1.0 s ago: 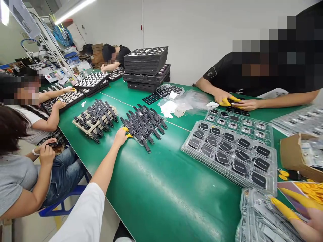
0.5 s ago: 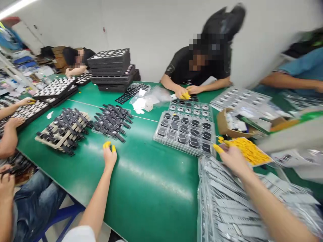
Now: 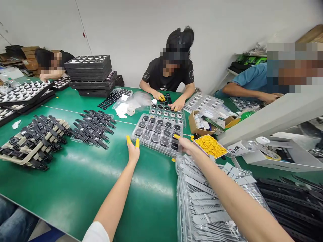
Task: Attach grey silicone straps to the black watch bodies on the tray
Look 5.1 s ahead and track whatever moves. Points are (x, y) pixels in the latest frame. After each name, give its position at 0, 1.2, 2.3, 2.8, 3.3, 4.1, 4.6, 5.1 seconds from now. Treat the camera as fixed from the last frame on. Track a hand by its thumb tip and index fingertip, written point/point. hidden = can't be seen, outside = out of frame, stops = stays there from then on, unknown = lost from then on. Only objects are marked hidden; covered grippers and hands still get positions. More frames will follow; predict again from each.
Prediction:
clear plastic tray of watch bodies: (158, 133) (145, 133) (135, 187) (132, 198) (131, 198) (132, 201) stops
black watch body: hidden hidden (148, 152) (149, 164) (150, 165) (154, 162) (165, 168) (165, 167)
black watch body: hidden hidden (134, 151) (135, 159) (135, 160) (137, 162) stops
grey silicone strap: hidden hidden hidden hidden hidden (190, 160) (200, 171) (173, 177)
left hand: (138, 140)/(130, 136) (130, 130)/(126, 123) (114, 168)/(112, 156) (111, 178)/(111, 164) (112, 175)/(112, 161) (153, 162)/(152, 163) (174, 170)/(166, 167) (166, 172)/(171, 165)

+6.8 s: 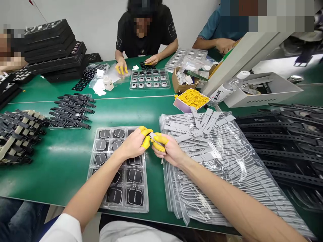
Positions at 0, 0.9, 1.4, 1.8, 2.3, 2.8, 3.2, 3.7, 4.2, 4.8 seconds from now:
black watch body: (150, 135) (116, 116) (148, 134) (148, 133) (146, 137) (146, 132) (133, 129) (130, 128) (132, 131) (132, 131)
black watch body: (119, 133) (119, 133) (119, 133) (119, 133) (119, 133) (119, 133) (119, 133) (119, 132) (119, 131) (114, 125)
grey silicone strap: (154, 138) (132, 128) (149, 149) (149, 144) (153, 145) (154, 141) (144, 131) (142, 131) (122, 122) (122, 122)
grey silicone strap: hidden hidden hidden hidden hidden hidden hidden hidden (169, 125) (162, 130)
left hand: (148, 138)/(156, 132) (123, 115)/(122, 116) (144, 138)/(157, 129) (146, 138)/(156, 129) (144, 140)/(152, 131) (146, 137)/(151, 126) (116, 127)/(124, 129) (120, 127)/(125, 128) (118, 128)/(120, 127) (118, 130)/(119, 130)
right hand: (153, 136)/(157, 141) (146, 136)/(147, 145) (148, 139)/(150, 142) (150, 136)/(154, 140) (149, 137)/(154, 140) (149, 134)/(151, 139) (155, 141)/(157, 146) (159, 132)/(158, 133) (169, 126)/(166, 126) (162, 130)/(158, 137)

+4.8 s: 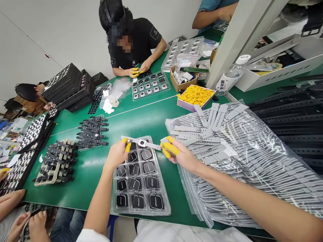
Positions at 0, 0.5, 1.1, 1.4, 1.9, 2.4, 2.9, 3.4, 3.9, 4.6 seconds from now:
black watch body: (126, 142) (155, 149) (156, 149) (153, 148) (123, 141) (154, 149) (155, 149) (155, 149) (143, 145) (132, 144)
grey silicone strap: (165, 142) (158, 153) (159, 151) (160, 151) (141, 148) (158, 159) (158, 160) (159, 158) (155, 148) (121, 141)
left hand: (130, 146)/(131, 145) (153, 152)/(162, 145) (155, 153)/(161, 145) (155, 152)/(157, 143) (130, 138)/(129, 138) (152, 152)/(160, 143) (153, 153)/(160, 144) (155, 154)/(160, 143) (141, 150)/(146, 140) (125, 143)/(126, 143)
right hand: (164, 143)/(164, 148) (155, 154)/(158, 159) (158, 150)/(162, 155) (157, 149)/(160, 154) (155, 153)/(160, 159) (154, 153)/(158, 157) (155, 153)/(159, 157) (156, 151)/(161, 154) (156, 153)/(158, 155) (180, 130)/(180, 129)

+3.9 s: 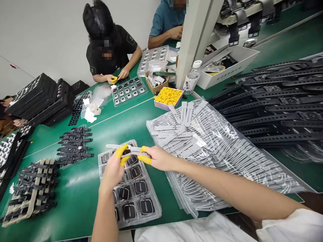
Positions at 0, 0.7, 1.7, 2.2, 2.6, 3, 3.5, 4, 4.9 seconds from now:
black watch body: (126, 152) (116, 153) stops
black watch body: hidden (106, 156) (127, 150) (137, 154) (137, 153) (138, 154) stops
grey silicone strap: (136, 153) (103, 152) stops
grey silicone strap: hidden (158, 129) (139, 151) (143, 158) (143, 156) (144, 158) (144, 157) (144, 157) (149, 159)
left hand: (124, 158)/(128, 146) (110, 152)/(111, 152) (127, 154)/(127, 150) (137, 156)/(143, 148) (137, 157)/(141, 147) (137, 158)/(141, 148) (137, 157)/(141, 146) (136, 157)/(140, 147) (140, 159)/(143, 149)
right hand: (138, 158)/(141, 159) (159, 131)/(159, 130) (139, 153)/(142, 157) (138, 157)/(142, 160) (139, 154)/(143, 158) (138, 157)/(143, 159) (138, 155)/(142, 158) stops

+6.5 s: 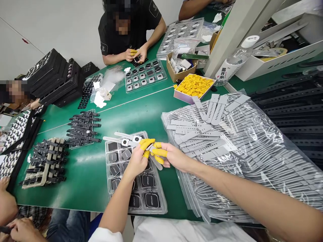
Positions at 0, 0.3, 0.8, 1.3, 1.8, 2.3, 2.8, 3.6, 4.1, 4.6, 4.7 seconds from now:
black watch body: (149, 147) (149, 146) (149, 147) (113, 145) stops
black watch body: hidden hidden hidden (141, 151) (141, 151) (140, 151) (143, 143) (151, 146) (149, 146) (117, 138) (135, 140)
grey silicone strap: (155, 160) (154, 158) (155, 159) (124, 146) (104, 146) stops
grey silicone strap: hidden hidden hidden hidden (175, 124) (165, 141) (156, 145) (158, 150) (160, 150) (138, 150) (151, 155)
left hand: (148, 149)/(155, 141) (150, 150)/(155, 139) (151, 153)/(155, 139) (111, 149)/(116, 149) (107, 144)/(107, 145) (141, 155)/(141, 153) (145, 150)/(147, 145) (150, 152)/(156, 139) (152, 151)/(153, 141) (124, 135)/(123, 134) (138, 139)/(137, 133)
right hand: (150, 151)/(154, 154) (152, 148)/(156, 151) (151, 148)/(155, 152) (160, 139)/(157, 136) (176, 124)/(177, 123) (162, 142)/(159, 140) (156, 148)/(156, 152) (155, 150)/(158, 154) (154, 148)/(156, 152) (151, 151)/(156, 155) (152, 147)/(156, 151)

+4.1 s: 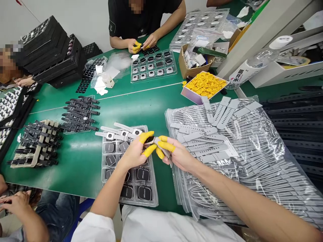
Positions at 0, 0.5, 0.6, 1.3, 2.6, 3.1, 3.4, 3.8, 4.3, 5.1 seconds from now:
black watch body: (150, 141) (117, 128) (135, 132) (153, 141) (138, 145) (137, 145) (137, 145) hidden hidden hidden
black watch body: hidden hidden hidden hidden hidden (117, 148) (116, 147) (150, 137) (152, 139) (146, 139)
grey silicone strap: (161, 146) (138, 142) (151, 149) (155, 152) (147, 148) (120, 139) stops
grey silicone strap: hidden hidden hidden hidden hidden (176, 125) (180, 121) (158, 143) (160, 146) (155, 141)
left hand: (152, 146)/(155, 136) (125, 125)/(124, 124) (139, 131)/(139, 126) (150, 145)/(160, 134) (124, 143)/(130, 142) (122, 150)/(123, 146) (119, 148)/(121, 147) (150, 141)/(154, 133) (150, 143)/(159, 133) (153, 142)/(152, 136)
right hand: (156, 142)/(156, 147) (152, 146)/(155, 149) (154, 142)/(157, 146) (155, 145)/(157, 149) (155, 151)/(153, 152) (175, 127)/(178, 124) (180, 122)/(178, 123) (162, 142)/(159, 147) (157, 143)/(159, 148) (157, 140)/(157, 145)

